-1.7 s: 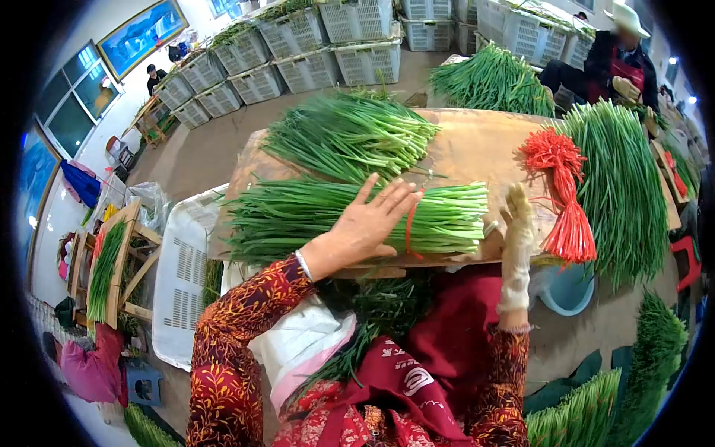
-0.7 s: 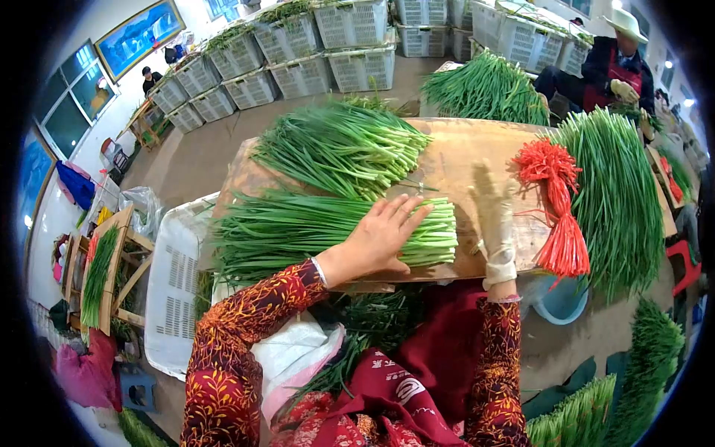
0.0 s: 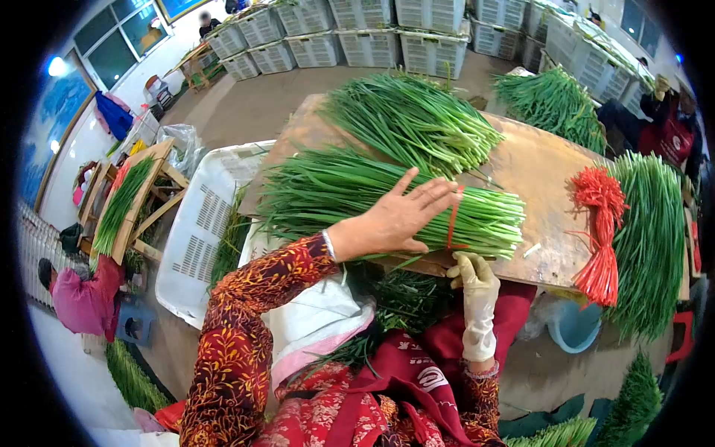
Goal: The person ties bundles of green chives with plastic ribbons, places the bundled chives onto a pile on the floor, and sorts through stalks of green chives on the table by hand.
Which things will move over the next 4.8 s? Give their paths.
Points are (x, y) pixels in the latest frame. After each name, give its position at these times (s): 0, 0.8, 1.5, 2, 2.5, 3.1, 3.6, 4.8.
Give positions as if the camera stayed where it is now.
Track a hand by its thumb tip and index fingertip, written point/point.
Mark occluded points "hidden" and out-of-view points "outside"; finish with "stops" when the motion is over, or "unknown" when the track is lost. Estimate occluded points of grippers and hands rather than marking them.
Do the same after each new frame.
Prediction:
chive bundle tied with red ribbon: (385, 207) (374, 196) (386, 198) (387, 211) (389, 211) (399, 205) (397, 206) (171, 250)
left hand: (424, 250)/(459, 194) (430, 254)/(467, 191) (454, 243)/(478, 177) (453, 244)/(468, 189) (457, 247)/(464, 191) (452, 234)/(474, 184) (466, 225)/(479, 185) (36, 258)/(71, 179)
right hand: (461, 260)/(458, 255) (460, 239)/(445, 250) (463, 238)/(455, 252) (477, 227)/(465, 243) (479, 178)/(475, 196) (467, 226)/(462, 216) (471, 214)/(461, 236) (444, 319)/(420, 313)

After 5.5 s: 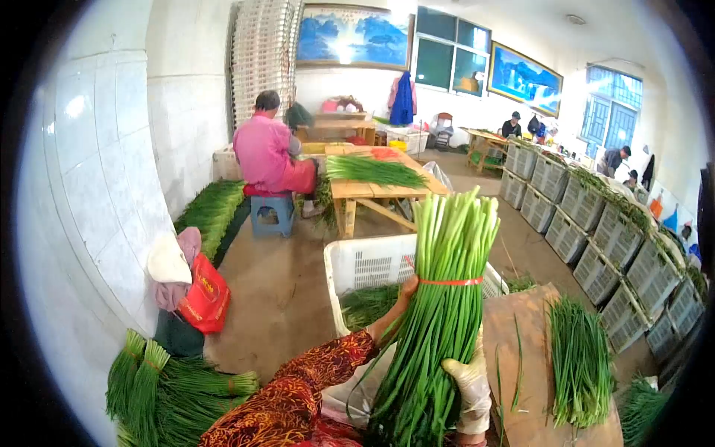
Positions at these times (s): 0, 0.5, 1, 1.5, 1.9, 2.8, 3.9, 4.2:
chive bundle tied with red ribbon: (436, 318) (390, 319) (278, 303) (136, 311) (130, 359) (168, 394) stops
left hand: (414, 276)/(428, 273) (358, 320)/(380, 307) (247, 296)/(275, 286) (121, 295)/(110, 292) (142, 352)/(113, 326) (188, 401)/(171, 384) (198, 394)/(171, 374) (181, 392)/(162, 368)
right hand: (446, 362)/(469, 317) (408, 341)/(426, 307) (314, 322)/(311, 276) (357, 342)/(353, 335) (371, 344)/(370, 340) (384, 344)/(385, 343) (393, 353)/(394, 350) (383, 350)/(387, 349)

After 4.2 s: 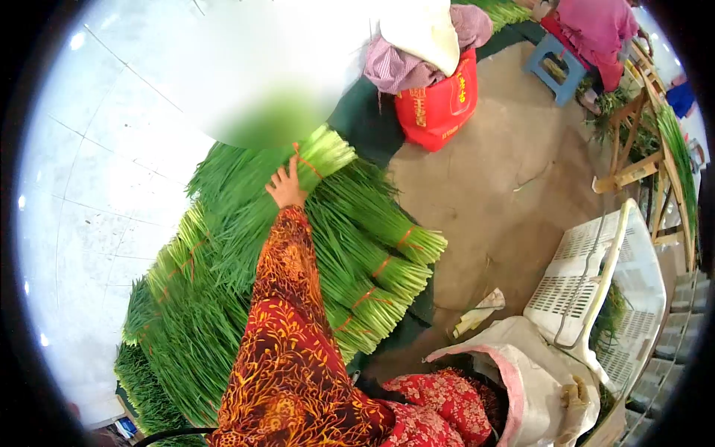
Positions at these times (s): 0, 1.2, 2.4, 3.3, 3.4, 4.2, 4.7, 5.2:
left hand: (302, 195)/(294, 157) (642, 382)/(650, 372) outside outside outside outside stops
right hand: (573, 385)/(572, 379) outside outside outside outside outside outside outside

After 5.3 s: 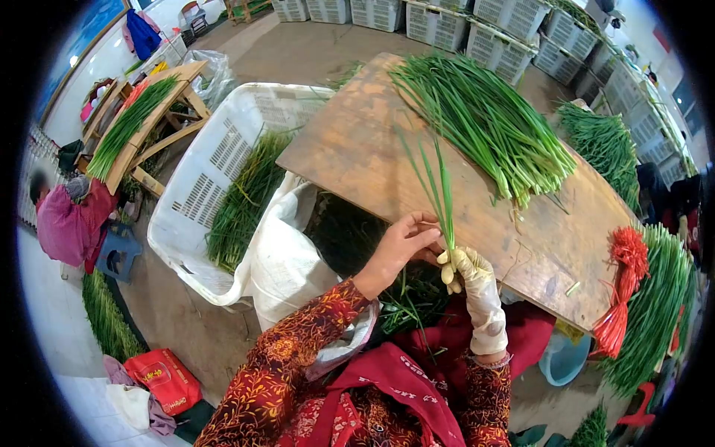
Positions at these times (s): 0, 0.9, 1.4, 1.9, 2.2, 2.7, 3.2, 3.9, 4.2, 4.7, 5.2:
handful of green chive stalks: (442, 201) (409, 181) (421, 176) (409, 174) (407, 166) (397, 169) (398, 168) (405, 165) (406, 171) (394, 171) (395, 164)
left hand: (435, 229)/(438, 224) (440, 204)/(448, 205) (439, 213)/(438, 214) (435, 213)/(436, 214) (428, 205)/(430, 207) (418, 205)/(424, 204) (414, 203)/(429, 206) (418, 200)/(438, 184) (429, 209)/(439, 193) (432, 212)/(438, 212) (436, 210)/(439, 207)
right hand: (457, 251)/(442, 260) (491, 203)/(494, 204) (460, 235)/(460, 232) (452, 222)/(458, 219) (424, 252)/(433, 255) (457, 226)/(461, 221) (452, 227)/(440, 234) (451, 231)/(438, 244) (454, 228)/(438, 243) (452, 217)/(453, 213) (454, 217)/(454, 213)

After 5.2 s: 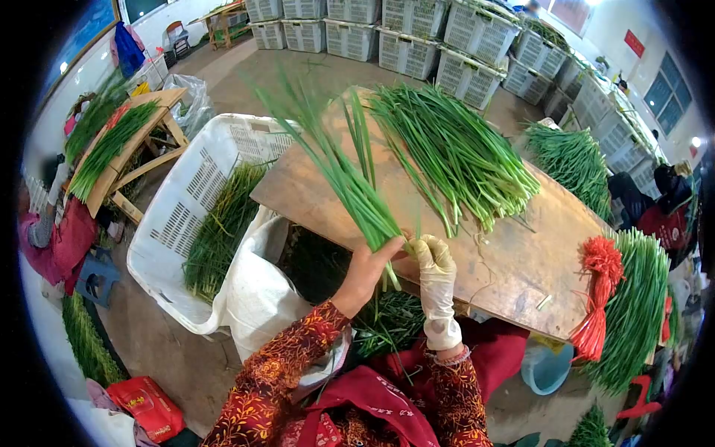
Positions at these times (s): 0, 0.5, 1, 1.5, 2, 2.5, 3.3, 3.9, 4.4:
handful of green chive stalks: (360, 199) (306, 172) (377, 212) (336, 197) (369, 205) (360, 197) (325, 195) (372, 213) (360, 206)
left hand: (400, 240)/(403, 237) (342, 189)/(350, 191) (409, 242)/(415, 241) (373, 225)/(375, 222) (393, 233)/(398, 231) (385, 227)/(395, 225) (360, 211)/(365, 212) (398, 240)/(401, 241) (396, 247)/(402, 241)
right hand: (417, 245)/(417, 242) (449, 225)/(458, 223) (419, 263)/(414, 273) (456, 215)/(462, 224) (443, 238)/(440, 239) (393, 245)/(394, 240) (455, 210)/(463, 207) (414, 264)/(408, 269) (410, 257)/(413, 253)

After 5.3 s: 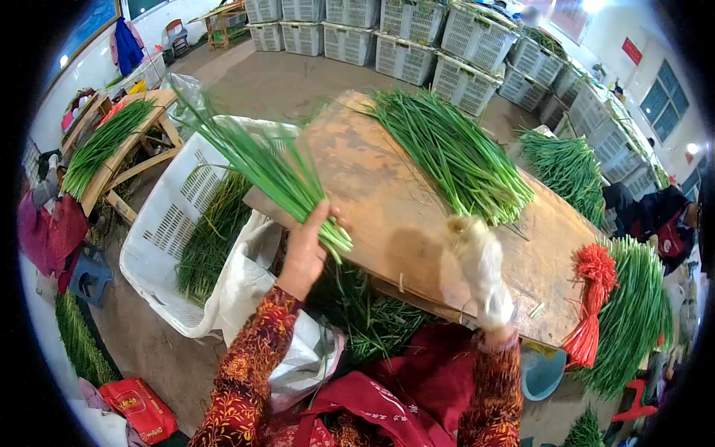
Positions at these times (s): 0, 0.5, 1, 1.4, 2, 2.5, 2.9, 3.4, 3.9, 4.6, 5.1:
handful of green chive stalks: (279, 179) (347, 209) (339, 201) (275, 190) (308, 199) (270, 204) (335, 207) (348, 212) (241, 196) (271, 205) (142, 203)
single chive stalk: hidden hidden hidden hidden hidden hidden hidden hidden hidden (459, 258) (458, 282)
left hand: (325, 204)/(330, 203) (385, 245)/(387, 241) (387, 249)/(383, 240) (302, 199)/(308, 188) (334, 214)/(343, 208) (302, 230)/(303, 225) (366, 242)/(368, 242) (374, 254)/(376, 250) (269, 203)/(280, 198) (293, 222)/(308, 216) (187, 181)/(185, 157)
right hand: (444, 237)/(455, 225) (438, 238)/(428, 241) (413, 262)/(410, 265) (434, 210)/(443, 199) (427, 269)/(428, 263) (343, 241)/(361, 243) (381, 268)/(390, 273) (392, 253)/(396, 251) (362, 264)/(378, 263) (465, 308)/(461, 310) (479, 328)/(466, 333)

